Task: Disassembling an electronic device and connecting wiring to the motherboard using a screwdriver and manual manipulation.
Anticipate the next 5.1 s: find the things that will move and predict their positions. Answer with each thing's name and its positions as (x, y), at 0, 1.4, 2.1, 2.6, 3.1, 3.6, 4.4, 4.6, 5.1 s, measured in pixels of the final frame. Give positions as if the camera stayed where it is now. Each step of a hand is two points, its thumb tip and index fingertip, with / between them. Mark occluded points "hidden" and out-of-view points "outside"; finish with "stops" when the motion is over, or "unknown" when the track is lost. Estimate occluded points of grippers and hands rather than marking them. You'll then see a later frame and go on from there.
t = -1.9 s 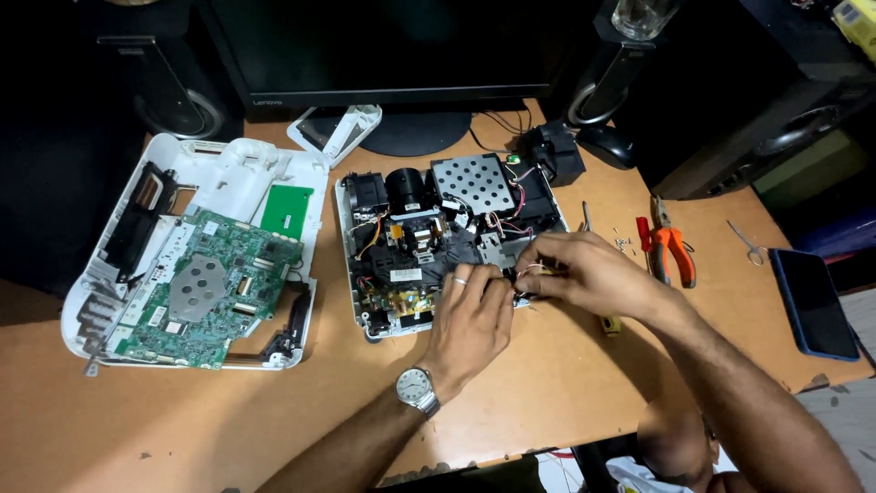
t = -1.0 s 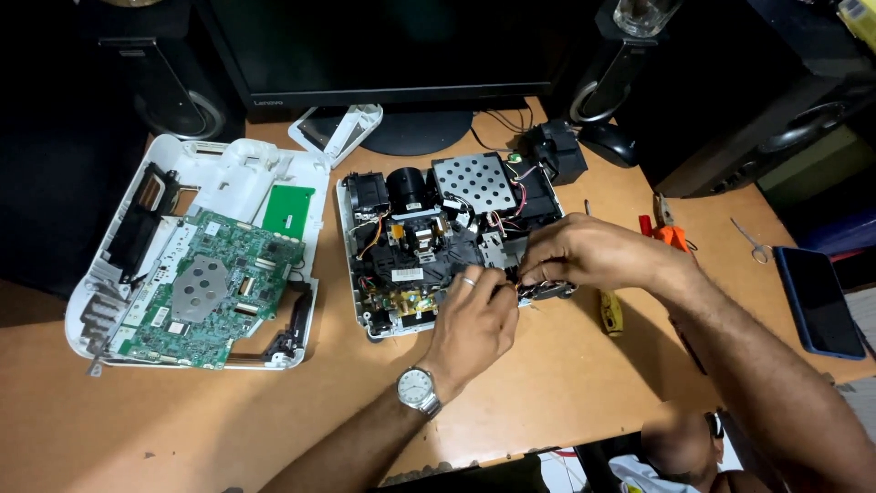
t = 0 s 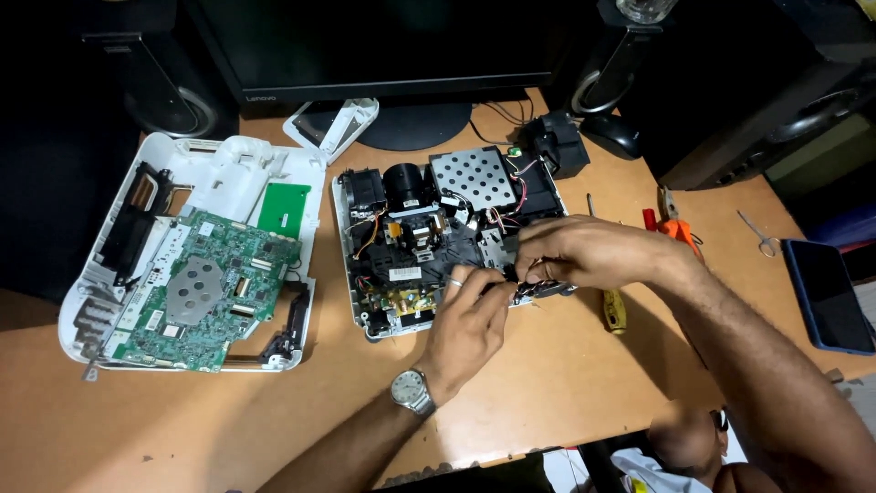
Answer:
bundle of multicolored wires: (531, 278) (535, 260) (537, 263) (530, 264) (542, 275) (543, 280) (545, 263) stops
left hand: (506, 291)/(514, 289) (507, 287)/(528, 275) (509, 296)/(530, 275) (512, 288)/(516, 275) (533, 298)/(535, 260) (541, 296)/(541, 266) (540, 268)/(535, 256) (522, 287)/(524, 265) (516, 290)/(515, 293)
right hand: (527, 278)/(520, 278) (540, 211)/(524, 238) (551, 279)/(550, 282) (516, 246)/(517, 241) (532, 255)/(525, 259) (535, 256)/(536, 257) (563, 272)/(566, 276) (579, 271)/(577, 273) (552, 244)/(539, 241)

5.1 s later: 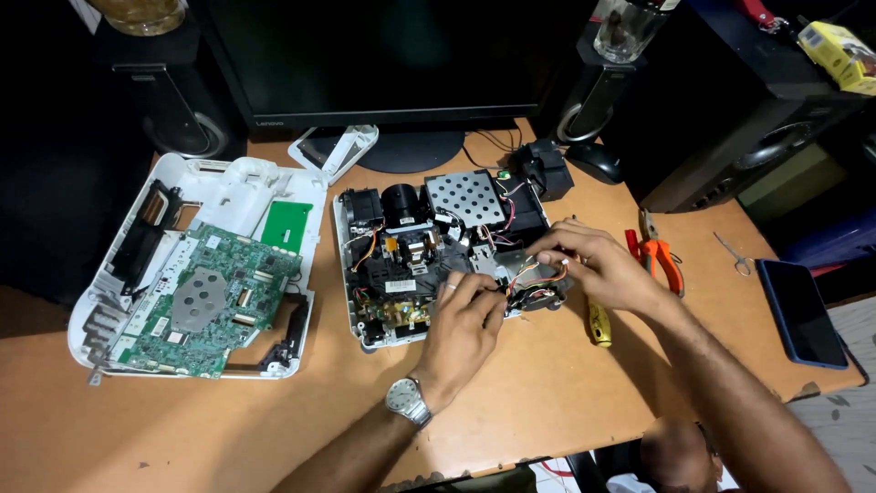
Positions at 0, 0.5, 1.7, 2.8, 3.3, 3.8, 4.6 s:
left hand: (504, 301)/(503, 304) (501, 298)/(503, 302) (501, 299)/(499, 293) (507, 291)/(505, 284) (505, 297)/(509, 298) (522, 304)/(509, 293) (516, 284)/(512, 291)
right hand: (537, 257)/(525, 254) (519, 286)/(505, 240) (531, 274)/(523, 259) (546, 319)/(545, 315) (502, 267)/(505, 260) (503, 271)/(516, 270) (547, 313)/(557, 312)

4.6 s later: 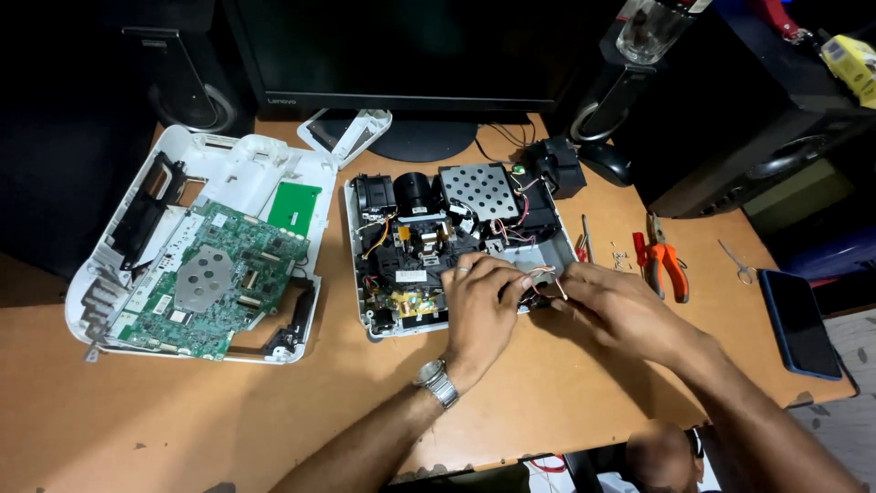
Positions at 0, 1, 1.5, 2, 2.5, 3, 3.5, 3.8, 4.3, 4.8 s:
left hand: (530, 280)/(526, 286) (540, 290)/(529, 289) (532, 279)/(525, 285) (517, 293)/(528, 287) (538, 286)/(525, 283) (523, 284)/(517, 286) (520, 286)/(527, 286) (517, 286)/(525, 287) (522, 279)/(521, 283) (516, 285)/(518, 281)
right hand: (560, 310)/(569, 310) (525, 267)/(539, 268) (552, 295)/(546, 305) (556, 315)/(563, 310) (539, 268)/(536, 260) (547, 283)/(558, 301) (552, 285)/(549, 300) (548, 300)/(541, 302) (535, 291)/(539, 313) (529, 297)/(550, 311)

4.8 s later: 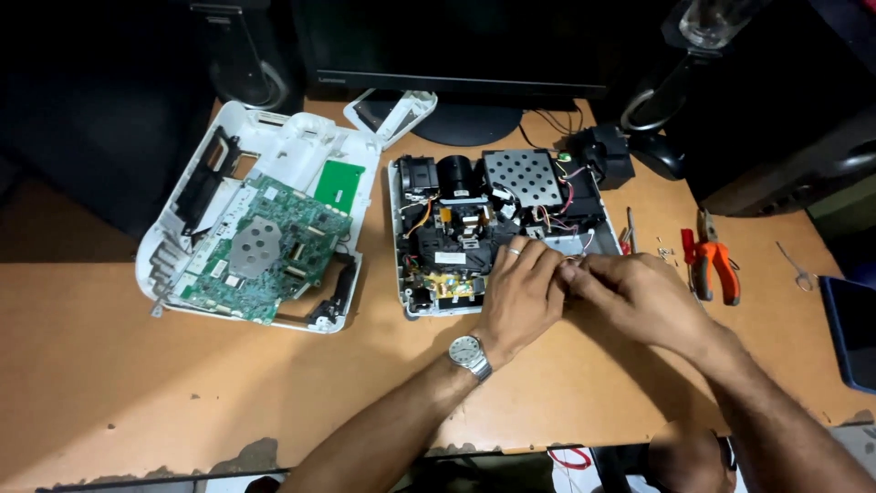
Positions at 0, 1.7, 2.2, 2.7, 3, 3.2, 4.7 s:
left hand: (556, 272)/(559, 268) (521, 291)/(535, 258) (403, 200)/(394, 169) (395, 194)/(386, 174) (426, 210)/(404, 180) (426, 209)/(419, 183) (425, 213)/(441, 188)

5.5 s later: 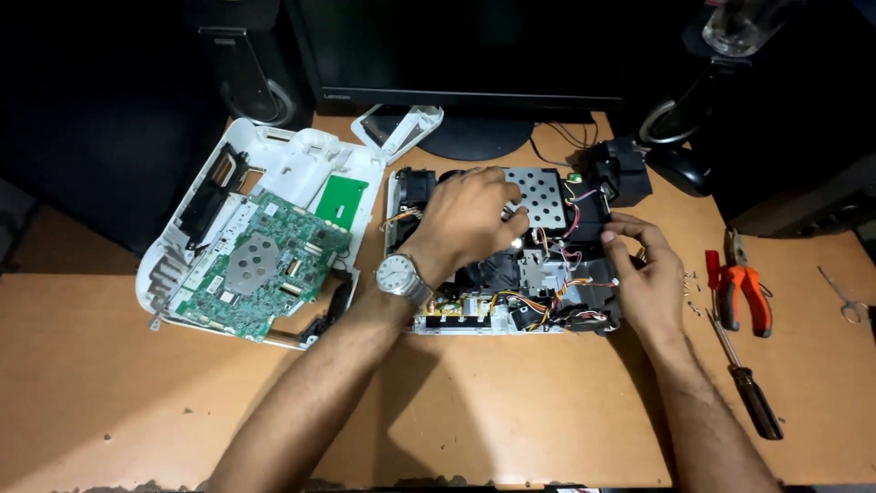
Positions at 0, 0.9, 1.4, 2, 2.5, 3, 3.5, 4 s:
left hand: (518, 213)/(515, 209) (488, 215)/(513, 215) (492, 190)/(499, 196) (415, 230)/(439, 218) (405, 259)/(426, 253) (389, 261)/(405, 261) (391, 263)/(411, 255) (394, 262)/(413, 255)
right hand: (608, 233)/(608, 226) (603, 237)/(607, 226) (602, 236)/(607, 226) (605, 232)/(609, 220) (533, 234)/(537, 212) (558, 248)/(551, 239) (555, 257)/(555, 245) (542, 252)/(534, 242)

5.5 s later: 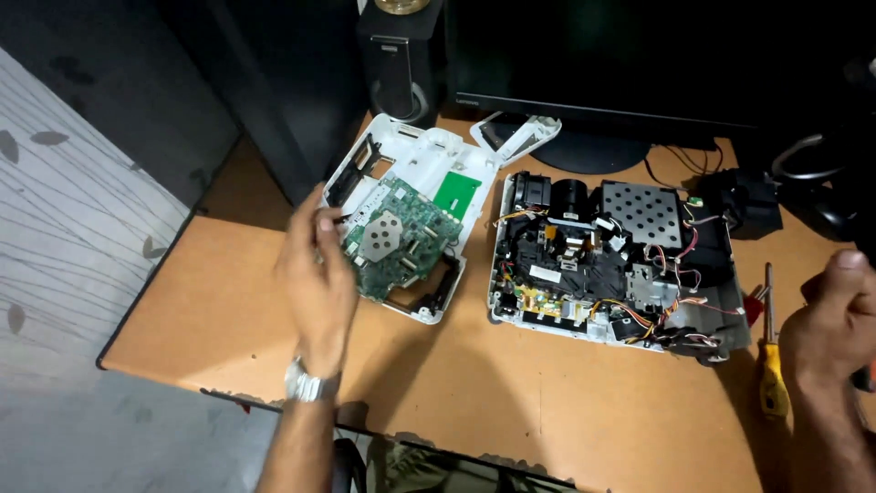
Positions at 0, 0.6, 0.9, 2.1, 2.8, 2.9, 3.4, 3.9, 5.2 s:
green motherboard with metal plate: (389, 237) (389, 238) (389, 239) (418, 205) (611, 220) (610, 225) (608, 226) (587, 253) (574, 218)
left hand: (324, 225)/(325, 190) (350, 272)/(347, 282) (349, 272)/(351, 284) (374, 260)/(369, 280) (577, 304)/(584, 315) (598, 327)/(605, 321) (469, 257)/(484, 264) (500, 250)/(509, 250) (516, 248)/(519, 209)
right hand: (857, 261)/(811, 305) (810, 259)/(758, 295) (796, 263)/(758, 303) (837, 262)/(802, 288) (648, 281)/(650, 280) (664, 276)/(656, 267) (697, 216)/(671, 206) (661, 204)/(636, 200) (657, 265)/(674, 239)

